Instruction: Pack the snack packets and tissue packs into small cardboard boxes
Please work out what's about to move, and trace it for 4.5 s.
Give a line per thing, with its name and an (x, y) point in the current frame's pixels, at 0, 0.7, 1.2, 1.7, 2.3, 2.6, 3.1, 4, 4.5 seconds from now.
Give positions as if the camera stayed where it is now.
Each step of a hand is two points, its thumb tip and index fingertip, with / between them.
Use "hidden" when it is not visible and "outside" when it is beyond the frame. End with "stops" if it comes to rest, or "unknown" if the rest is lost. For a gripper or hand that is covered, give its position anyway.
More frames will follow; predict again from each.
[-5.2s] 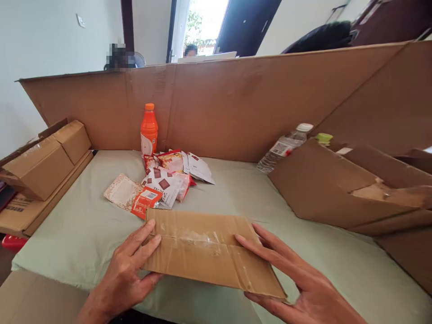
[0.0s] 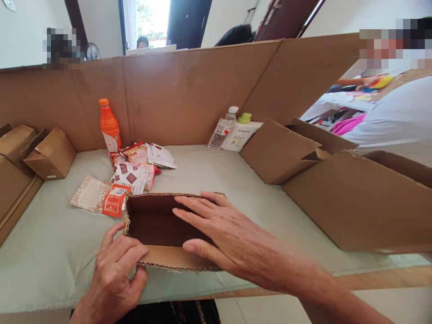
cardboard box with torn flaps: (172, 230) (176, 233) (174, 244) (164, 234) (161, 228) (162, 210) (170, 231) stops
red and beige Three Squirrels pouch: (100, 197) (100, 197) (100, 197) (100, 197) (89, 179) (84, 111) (137, 151) (144, 294) (138, 304)
left hand: (134, 256)/(149, 255) (133, 259)/(149, 260) (131, 278)/(149, 277) (140, 262)/(150, 273) (142, 252)/(152, 263) (127, 228)/(139, 231) (99, 238)/(95, 213) (92, 279)/(106, 275) (91, 293)/(102, 285)
right hand: (182, 240)/(172, 213) (172, 216)/(159, 199) (167, 217)/(160, 203) (115, 190)/(116, 188) (100, 176)/(102, 177) (117, 117)/(120, 122) (182, 150)/(193, 158) (162, 260)/(166, 259) (156, 266)/(162, 275)

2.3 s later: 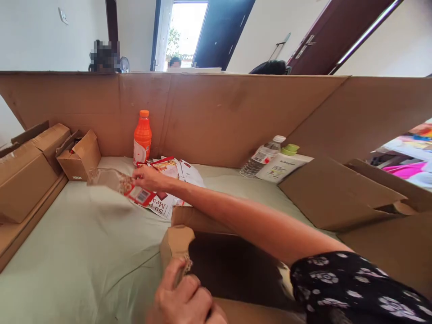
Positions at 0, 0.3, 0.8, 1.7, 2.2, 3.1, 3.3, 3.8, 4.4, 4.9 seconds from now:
cardboard box with torn flaps: (226, 268) (230, 246) (303, 301) (303, 301) (303, 301) (267, 276) (261, 278) (265, 260) (258, 267) (240, 252)
red and beige Three Squirrels pouch: (123, 185) (153, 115) (282, 181) outside outside (399, 195) (242, 223) (195, 257) (256, 277) (256, 277)
white Super Meal packet: (162, 203) (162, 203) (162, 203) (162, 203) (162, 203) (162, 203) (162, 203) (162, 203) (162, 203) (159, 192)
left hand: (200, 295)/(214, 313) (175, 256)/(191, 264) (179, 278)/(182, 246) outside outside (216, 273)/(221, 257) (189, 255)/(191, 261) (188, 279)/(195, 286) (204, 294)/(213, 303) (219, 275)/(210, 288)
right hand: (133, 183)/(135, 186) (179, 127)/(184, 132) (370, 194)/(331, 199) outside/(239, 316) outside outside (259, 219)/(249, 222) (207, 265)/(212, 268) (268, 268)/(252, 275) (184, 187)/(182, 186)

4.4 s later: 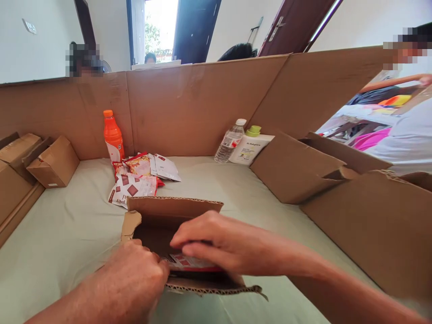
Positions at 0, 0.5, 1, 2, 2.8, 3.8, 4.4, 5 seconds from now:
cardboard box with torn flaps: (182, 248) (177, 236) (178, 239) (178, 244) (177, 246) (182, 237) (180, 234) (178, 245)
white Super Meal packet: (132, 190) (131, 190) (142, 179) (162, 230) (174, 250) stops
white Super Meal packet: (165, 167) (165, 167) (165, 167) (165, 167) (165, 167) (167, 165) (165, 165) (197, 160)
left hand: (145, 279)/(153, 286) (164, 261)/(158, 274) unknown
right hand: (183, 247)/(175, 255) (150, 183)/(150, 182) (147, 176)/(150, 176) (182, 229)/(181, 233) unknown

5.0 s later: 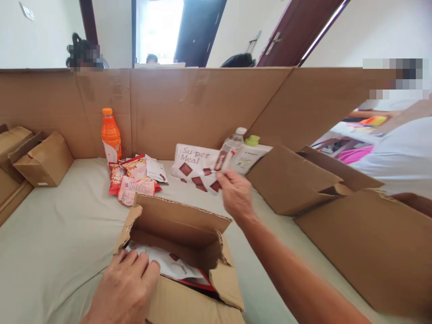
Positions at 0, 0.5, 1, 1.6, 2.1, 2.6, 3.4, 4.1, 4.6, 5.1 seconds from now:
cardboard box with torn flaps: (179, 261) (184, 278) (180, 266) (179, 266) (178, 262) (180, 269) (181, 269) (171, 281) (165, 273) (161, 271)
white Super Meal packet: (200, 167) (192, 236) (164, 249) (157, 252) (149, 243) (155, 243) (152, 267) stops
left hand: (135, 297)/(150, 284) (132, 295)/(153, 279) (133, 295)/(152, 283) (133, 299)/(154, 278) (134, 307)/(157, 276) (135, 306)/(159, 273) (126, 298)/(154, 276) (109, 319)/(135, 312) (98, 306)/(106, 303) (108, 295)/(101, 264)
right hand: (216, 170)/(210, 176) (234, 231)/(231, 243) (197, 256)/(179, 247) (168, 254)/(163, 246) (178, 252)/(173, 257) (187, 251)/(180, 256) (205, 255)/(207, 270) (213, 264)/(202, 266) (243, 275)/(238, 252) (250, 319)/(222, 265)

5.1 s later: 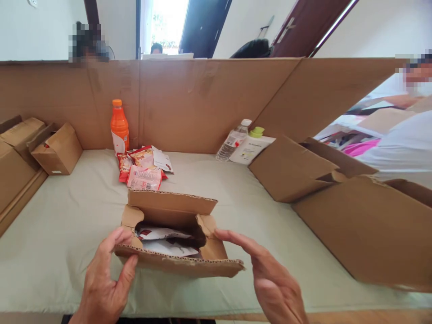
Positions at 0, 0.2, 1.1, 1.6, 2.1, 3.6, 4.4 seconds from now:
cardboard box with torn flaps: (173, 236) (170, 235) (170, 229) (171, 234) (172, 239) (95, 238) (25, 196)
left hand: (130, 253)/(123, 229) (128, 243)/(125, 223) (141, 246)/(154, 236) (141, 248)/(153, 238) (141, 249)/(152, 238) (61, 269)/(55, 249) (32, 217)/(16, 204)
right hand: (247, 268)/(225, 231) (218, 249)/(222, 222) (193, 251)/(179, 245) (196, 240)/(187, 226) (210, 237)/(194, 230) (134, 238)/(122, 213) (61, 183)/(51, 168)

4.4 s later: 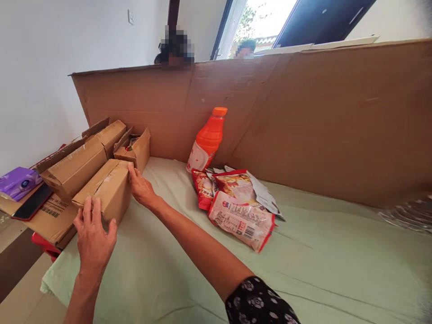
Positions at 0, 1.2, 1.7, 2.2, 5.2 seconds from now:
cardboard box with torn flaps: (107, 191) hidden (138, 194) stops
right hand: (133, 183)/(127, 164) (254, 297)/(245, 285) unknown

